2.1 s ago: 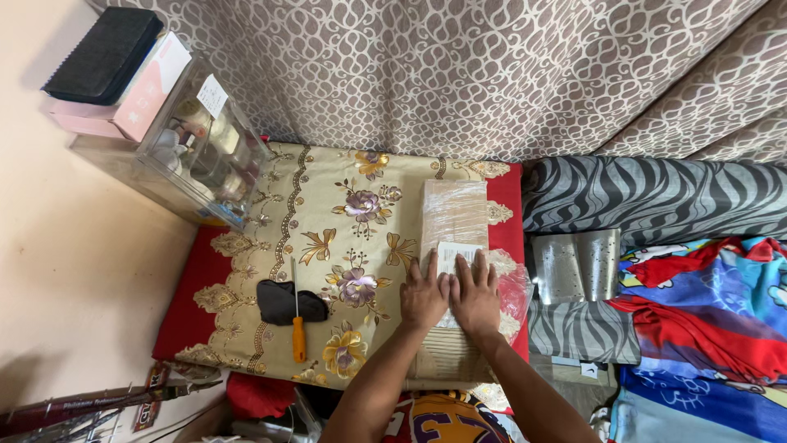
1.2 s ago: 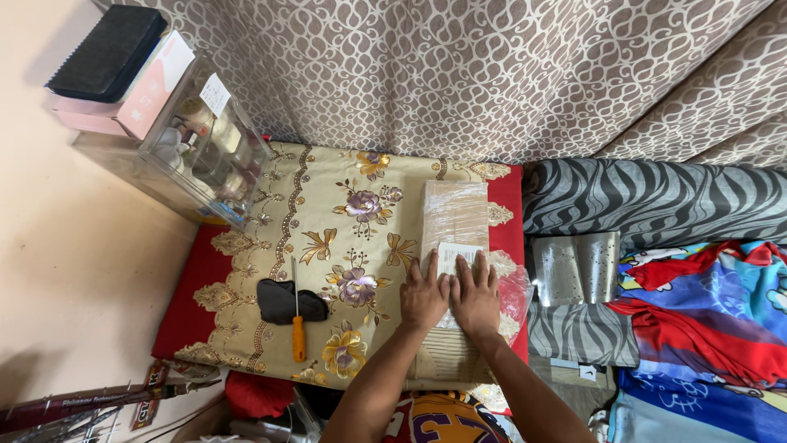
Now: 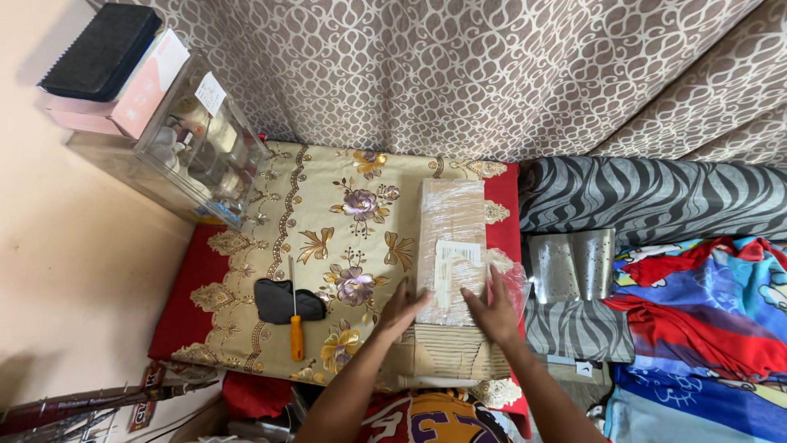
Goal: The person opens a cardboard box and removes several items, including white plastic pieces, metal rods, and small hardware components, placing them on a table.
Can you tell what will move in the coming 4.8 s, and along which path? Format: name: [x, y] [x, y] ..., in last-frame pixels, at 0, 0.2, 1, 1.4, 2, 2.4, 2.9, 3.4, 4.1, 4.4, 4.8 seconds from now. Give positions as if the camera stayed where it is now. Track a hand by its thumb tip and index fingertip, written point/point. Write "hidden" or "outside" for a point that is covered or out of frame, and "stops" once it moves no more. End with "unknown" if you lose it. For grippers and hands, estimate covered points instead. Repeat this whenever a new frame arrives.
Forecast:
long cardboard box: [451, 276] [452, 274] [484, 243] [485, 236] stops
white plastic corner bracket: hidden hidden hidden hidden [458, 333] [458, 355] [445, 381] [453, 328] [352, 228] [318, 204] [303, 193]
left hand: [433, 291]/[409, 277] [428, 302]/[410, 285] [456, 269]/[444, 249] [419, 298]/[406, 287] [428, 322]/[422, 317] [414, 365]/[418, 362] [386, 386]/[398, 367] [391, 320]/[393, 292] [318, 252]/[323, 264] [290, 221]/[294, 228] [266, 203]/[272, 213]
right hand: [463, 293]/[495, 265] [484, 322]/[498, 305] [506, 293]/[513, 279] [514, 324]/[517, 310] [494, 340]/[503, 338] [478, 363]/[473, 363] [451, 411]/[455, 391] [471, 323]/[471, 310] [426, 318]/[422, 322] [457, 360]/[452, 354] [479, 349]/[470, 350]

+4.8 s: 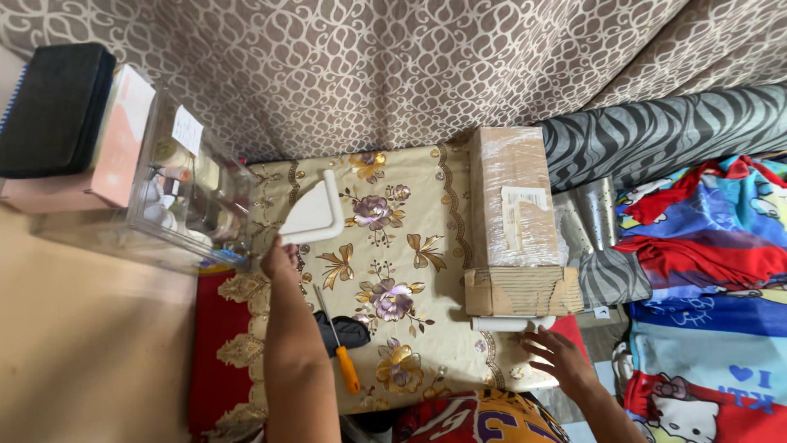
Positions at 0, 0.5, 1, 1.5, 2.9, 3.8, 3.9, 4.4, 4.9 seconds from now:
long cardboard box: [516, 219] [516, 219] [516, 219] [516, 219] [516, 219] [527, 227] [537, 219] [558, 197] [579, 197]
white plastic corner bracket: [513, 324] [515, 329] [538, 370] [549, 404] [393, 213] [406, 207] stops
left hand: [278, 234]/[287, 243] [393, 292]/[395, 291] [484, 376]/[465, 367] [459, 387]/[440, 383] [387, 228]/[389, 232] [502, 275]/[494, 279] [499, 260]/[488, 264] [543, 250]/[507, 223] [558, 266]/[509, 216]
right hand: [544, 331]/[531, 332] [541, 331]/[529, 319] [543, 388]/[531, 379] [538, 393]/[534, 398] [588, 318]/[588, 312] [571, 274]/[550, 270] [602, 265]/[564, 257] [597, 256]/[583, 221] [604, 267]/[617, 207]

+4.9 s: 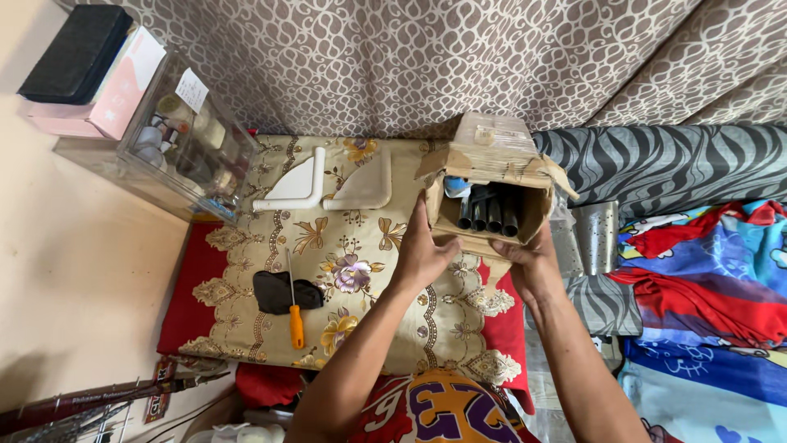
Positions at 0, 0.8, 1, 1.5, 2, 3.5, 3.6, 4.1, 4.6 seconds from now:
long cardboard box: [492, 182] [488, 198] [483, 203] [481, 198] [473, 193] [491, 188] [493, 186] [505, 183] [510, 177]
silver metal rod: [465, 214] [460, 250] [459, 257] [437, 276] [380, 335] [406, 202] [405, 202] [400, 210] [400, 210]
silver metal rod: [480, 217] [480, 217] [480, 217] [480, 217] [480, 217] [480, 217] [480, 217] [491, 212] [502, 209]
left hand: [461, 240]/[423, 187] [466, 256]/[451, 243] [460, 253]/[450, 265] [440, 315]/[415, 324] [362, 404]/[355, 365] [405, 258]/[391, 236] [402, 254]/[389, 235] [515, 253]/[497, 225] [506, 234]/[505, 223]
right hand: [496, 245]/[521, 194] [488, 282]/[481, 266] [475, 292]/[468, 278] [473, 286]/[472, 267] [459, 283]/[456, 275] [493, 268]/[551, 237] [497, 265]/[554, 233] [512, 258]/[570, 223] [518, 245]/[575, 211]

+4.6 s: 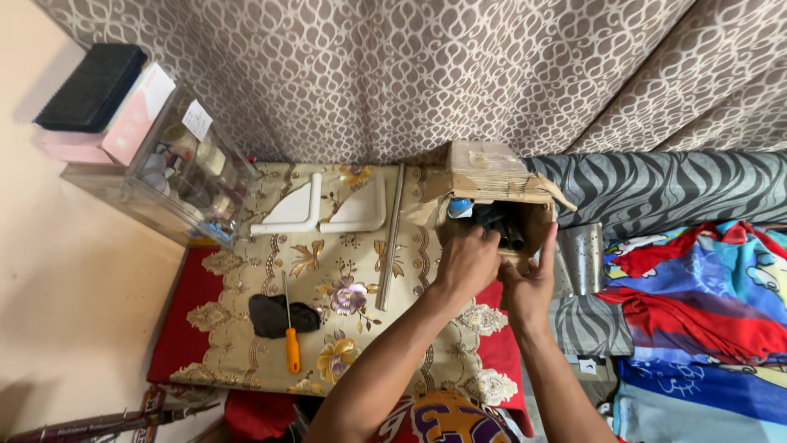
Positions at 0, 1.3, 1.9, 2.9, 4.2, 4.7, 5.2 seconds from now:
silver metal rod: [484, 224] [327, 356] [379, 221] [397, 223] [392, 229] stops
silver metal rod: [479, 233] [479, 233] [479, 233] [479, 233] [492, 264] [316, 347] [386, 218]
left hand: [493, 251]/[491, 241] [338, 401]/[319, 368] [387, 304]/[386, 296] [408, 275]/[400, 265] [480, 328]/[487, 306] [192, 415]/[207, 378] [367, 314]/[370, 291]
right hand: [504, 262]/[557, 228] [502, 254]/[561, 219] [516, 269]/[568, 231] [518, 276]/[571, 243] [498, 266]/[552, 225] [508, 255]/[568, 214] [516, 277]/[569, 237]

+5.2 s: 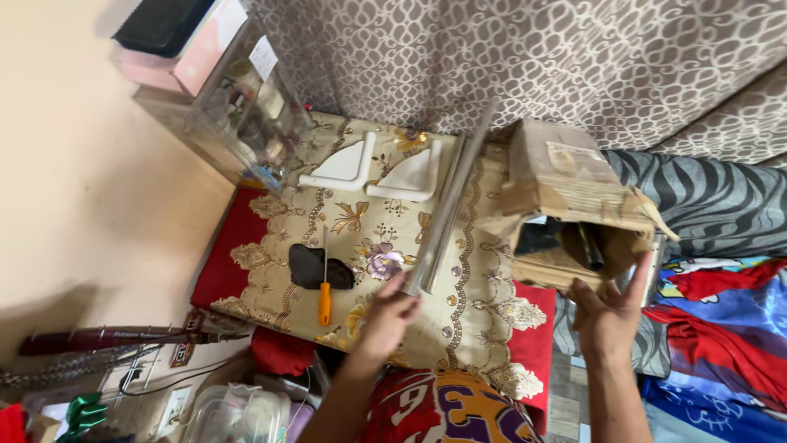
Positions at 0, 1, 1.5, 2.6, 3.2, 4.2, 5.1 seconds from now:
long cardboard box: [571, 202] [564, 200] [567, 205] [577, 197] [586, 193] [582, 197] [564, 215]
silver metal rod: [451, 199] [462, 214] [467, 222] stops
silver metal rod: [590, 247] [590, 247] [590, 247] [611, 322] [527, 290] [436, 213] [442, 213]
left hand: [416, 293]/[421, 270] [441, 292]/[445, 290] [539, 296]/[528, 293] [574, 405]/[580, 363] [438, 380]/[455, 349] [429, 250]/[419, 248] [491, 271]/[493, 254]
right hand: [580, 287]/[652, 257] [578, 289]/[649, 262] [562, 291]/[638, 265] [570, 280]/[641, 248] [585, 264]/[658, 239] [585, 267]/[651, 238] [558, 304]/[606, 270]

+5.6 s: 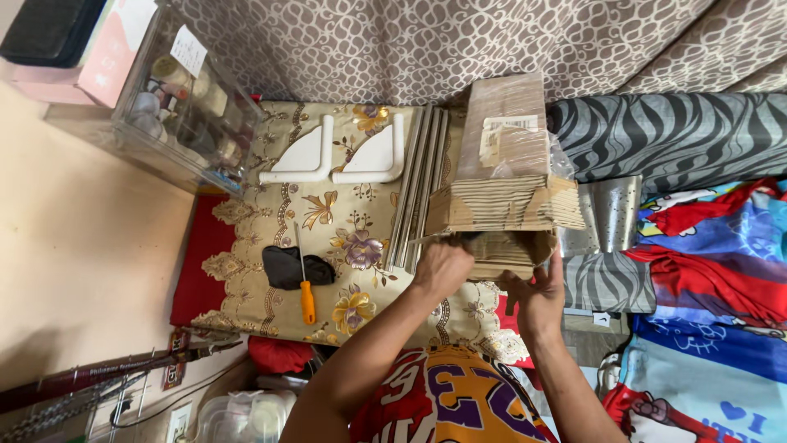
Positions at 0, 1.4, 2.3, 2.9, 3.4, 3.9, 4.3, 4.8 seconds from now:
long cardboard box: [504, 175] [501, 161] [516, 160] [512, 160] [516, 161] [492, 172] [481, 178] [494, 192]
black triangular pad: [462, 240] [310, 216] stops
bunch of black triangular pads with yellow backing: hidden hidden hidden hidden [499, 203] [336, 225] [312, 227] [339, 250]
left hand: [452, 244]/[453, 246] [450, 230]/[453, 224] [500, 185]/[500, 181] [493, 183]/[490, 187] [482, 234]/[488, 220] [313, 248]/[314, 251] [302, 248]/[298, 237] [328, 252]/[308, 241]
right hand: [510, 274]/[549, 234] [507, 250]/[549, 210] [518, 245]/[563, 204] [514, 247]/[556, 204] [515, 248]/[558, 208] [499, 273]/[527, 242] [487, 292]/[510, 262] [489, 305]/[504, 281]

